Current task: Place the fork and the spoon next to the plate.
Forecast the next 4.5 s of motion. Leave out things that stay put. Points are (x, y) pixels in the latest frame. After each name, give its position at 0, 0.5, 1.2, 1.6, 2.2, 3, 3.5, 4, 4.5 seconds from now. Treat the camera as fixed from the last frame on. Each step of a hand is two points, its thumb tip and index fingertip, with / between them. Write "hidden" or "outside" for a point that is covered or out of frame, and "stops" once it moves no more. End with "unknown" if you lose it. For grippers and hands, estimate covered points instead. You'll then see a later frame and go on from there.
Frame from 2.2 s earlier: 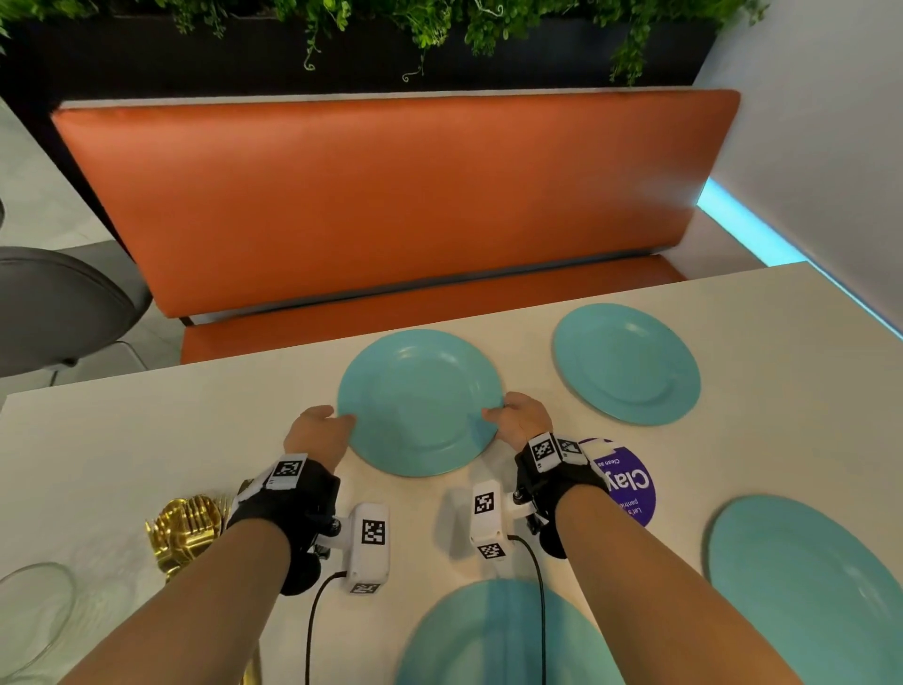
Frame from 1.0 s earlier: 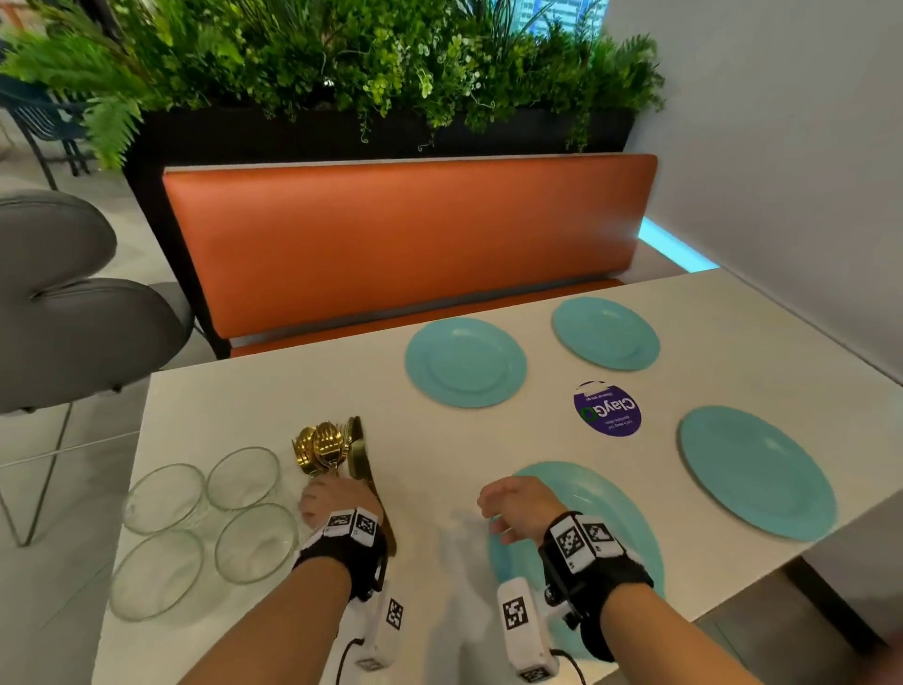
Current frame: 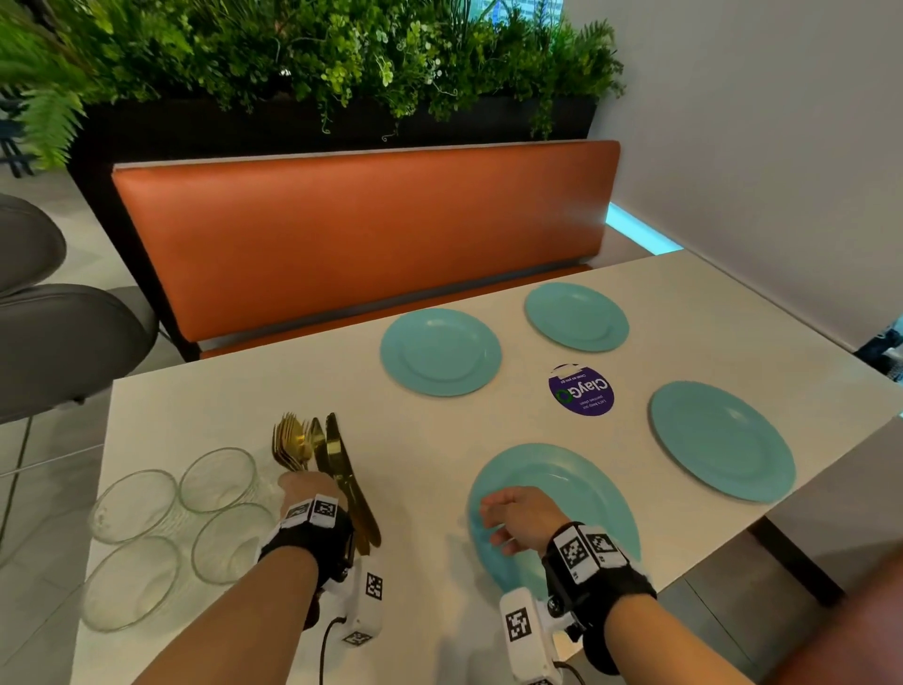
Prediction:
bunch of gold forks and spoons: (299, 455) (392, 430) (455, 476) (393, 461) (382, 462) (392, 462) (460, 451) (508, 419) (515, 393)
gold fork: hidden hidden (481, 471) (486, 554) (457, 565) (467, 559) (489, 578) stops
gold spoon: hidden hidden hidden hidden hidden hidden hidden (573, 422) (621, 477)
left hand: (330, 477)/(325, 472) (398, 443)/(402, 450) (463, 495)/(463, 501) (401, 480)/(403, 484) (391, 478)/(393, 482) (399, 480)/(404, 484) (468, 478)/(473, 472) (522, 438)/(521, 438) (520, 404)/(523, 413)
right hand: (484, 512)/(481, 509) (459, 487)/(454, 488) (462, 487)/(472, 494) (480, 553)/(480, 557) (459, 568)/(471, 560) (464, 558)/(491, 544) (468, 451)/(471, 462) (569, 425)/(570, 435) (629, 478)/(620, 481)

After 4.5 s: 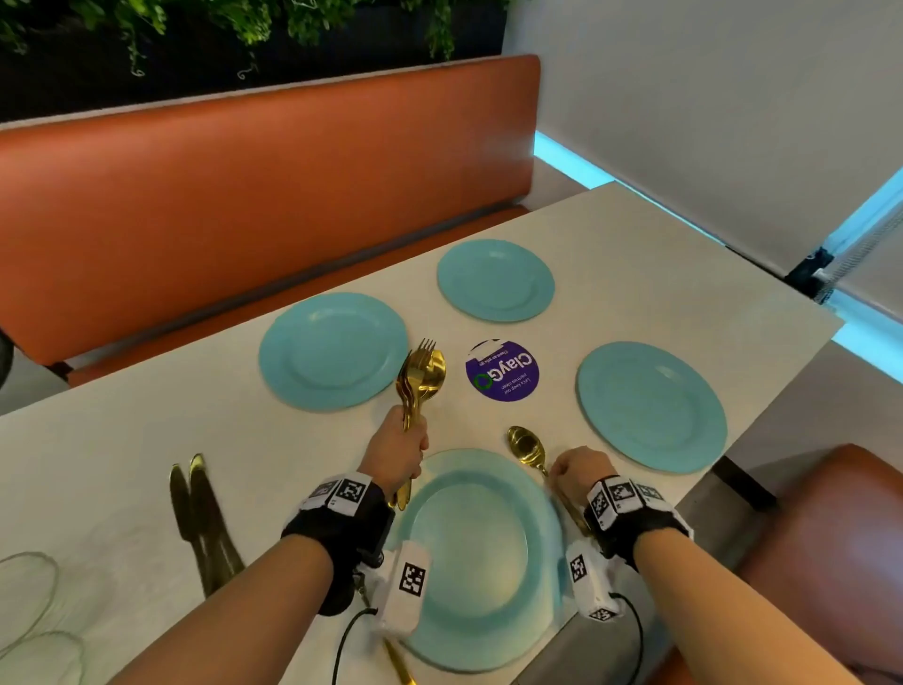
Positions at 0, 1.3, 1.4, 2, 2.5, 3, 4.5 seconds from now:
bunch of gold forks and spoons: (416, 398) (469, 400) (481, 393) (542, 359) (547, 332) (555, 338) (515, 370)
gold spoon: hidden hidden hidden (637, 367) (705, 353) (683, 353) (692, 360)
left hand: (421, 414)/(424, 424) (474, 412)/(479, 418) (489, 406)/(500, 418) (545, 372)/(549, 374) (548, 342)/(552, 346) (559, 341)/(559, 347) (522, 387)/(522, 385)
right hand: (555, 472)/(547, 473) (481, 415)/(486, 438) (493, 409)/(494, 427) (626, 370)/(630, 383) (711, 359)/(712, 367) (698, 363)/(683, 366) (592, 392)/(600, 405)

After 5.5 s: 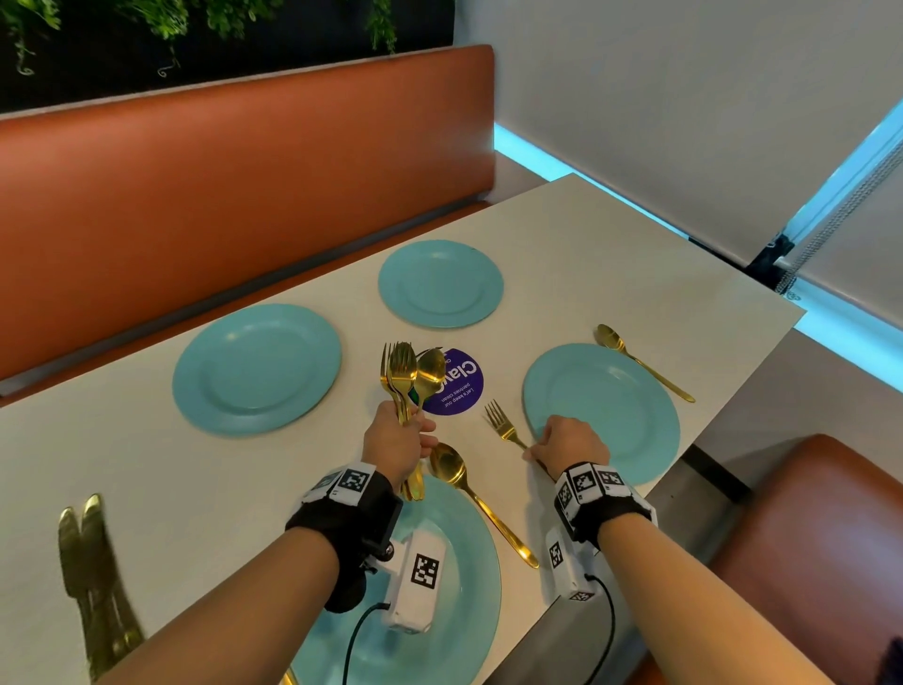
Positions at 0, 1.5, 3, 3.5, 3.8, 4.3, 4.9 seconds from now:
bunch of gold forks and spoons: (408, 398) (405, 385) (374, 292) (367, 294) (367, 293) (369, 292) (349, 302)
gold fork: (522, 443) hidden (500, 409) stops
gold spoon: hidden (441, 370) (498, 261) (486, 255) (483, 252) (493, 259) (493, 259)
left hand: (415, 408)/(416, 404) (419, 396)/(430, 401) (380, 295)/(386, 299) (372, 297)/(378, 299) (371, 295)/(380, 300) (376, 299)/(391, 303) (355, 304)/(359, 311)
right hand: (524, 448)/(546, 440) (437, 401)/(424, 396) (505, 266)/(513, 276) (487, 259)/(498, 266) (482, 255)/(500, 262) (386, 298)/(377, 305) (370, 308)/(372, 320)

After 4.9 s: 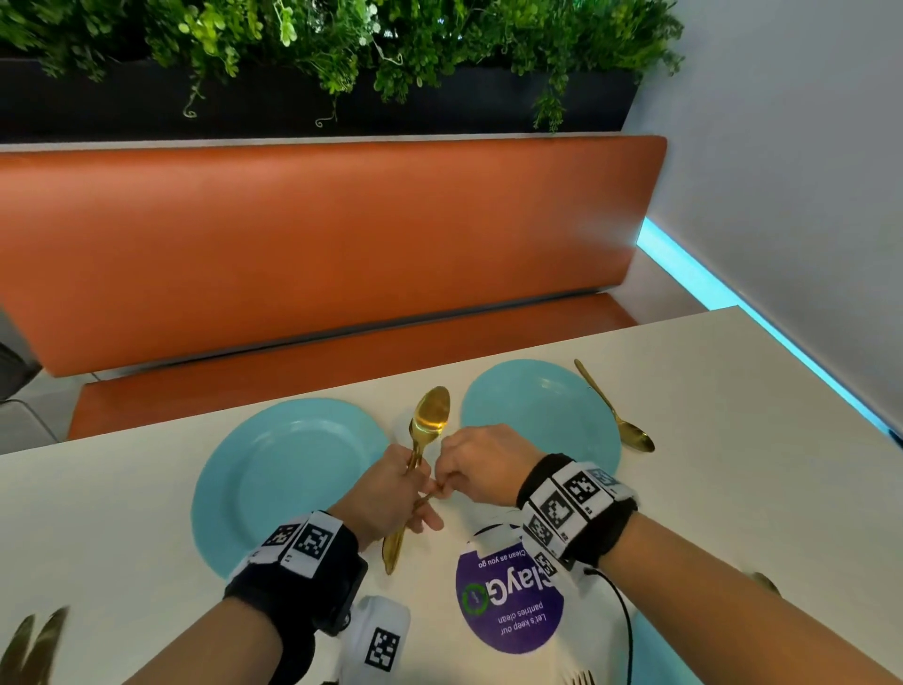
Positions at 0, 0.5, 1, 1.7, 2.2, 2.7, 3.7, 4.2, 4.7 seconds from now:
bunch of gold forks and spoons: (419, 452) (335, 418) (337, 423) (341, 432) (356, 452) hidden hidden hidden hidden
gold fork: hidden (446, 454) (433, 431) (443, 421) (425, 416) stops
gold fork: hidden hidden hidden hidden hidden (301, 433) (286, 442) (292, 455) hidden
left hand: (425, 458)/(428, 467) (343, 413)/(349, 421) (342, 421)/(349, 429) (339, 433)/(350, 437) (343, 456)/(362, 475) (305, 439)/(314, 446) (273, 454)/(285, 448) (278, 463)/(290, 458) (272, 624)/(283, 556)
right hand: (442, 471)/(440, 480) (451, 454)/(468, 465) (446, 437)/(453, 446) (455, 433)/(459, 440) (367, 457)/(351, 455) (418, 445)/(414, 451) (395, 448)/(407, 455) (387, 427)/(401, 434) (277, 615)/(276, 612)

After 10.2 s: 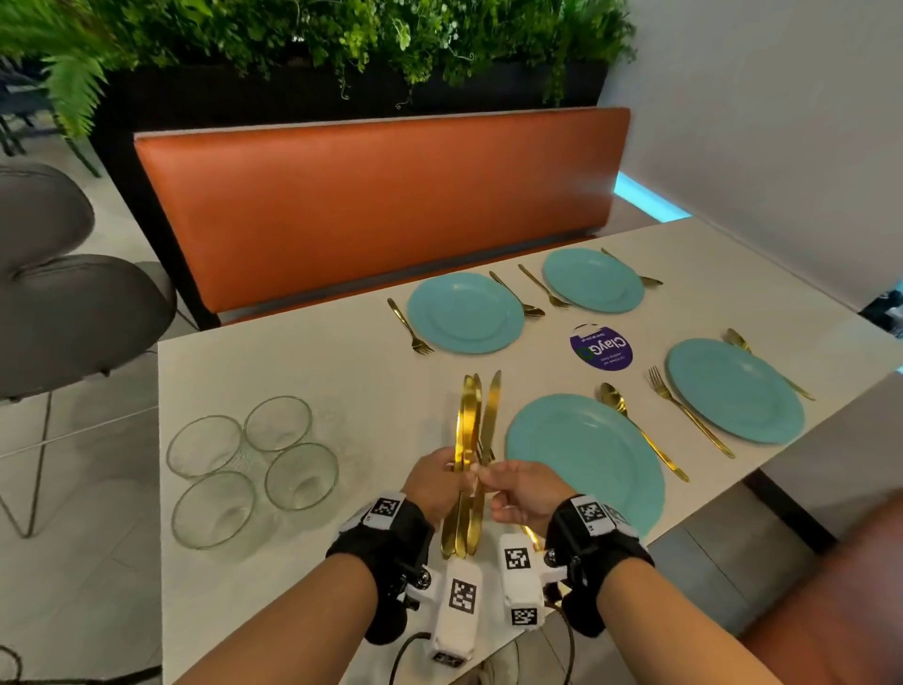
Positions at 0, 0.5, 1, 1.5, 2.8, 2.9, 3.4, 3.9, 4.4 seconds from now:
bunch of gold knives: (466, 460) (412, 455) (418, 458) (416, 463) (567, 366) (570, 358) (587, 358) (585, 355) (570, 358)
gold knife: (485, 445) (488, 511) (494, 505) (494, 501) (512, 525) stops
gold knife: hidden hidden hidden hidden (636, 377) (661, 387) (660, 415) (661, 411) (663, 407)
left hand: (474, 472)/(480, 459) (417, 461)/(424, 452) (420, 460)/(427, 453) (420, 463)/(424, 456) (574, 389)/(567, 378) (576, 376)/(568, 365) (588, 366)/(583, 360) (587, 365)/(580, 357) (571, 369)/(566, 361)
right hand: (474, 471)/(476, 477) (485, 515)/(507, 514) (499, 518)/(512, 517) (501, 516)/(516, 517) (633, 387)/(631, 398) (661, 392)/(662, 402) (682, 424)/(681, 432) (687, 421)/(682, 433) (692, 419)/(687, 431)

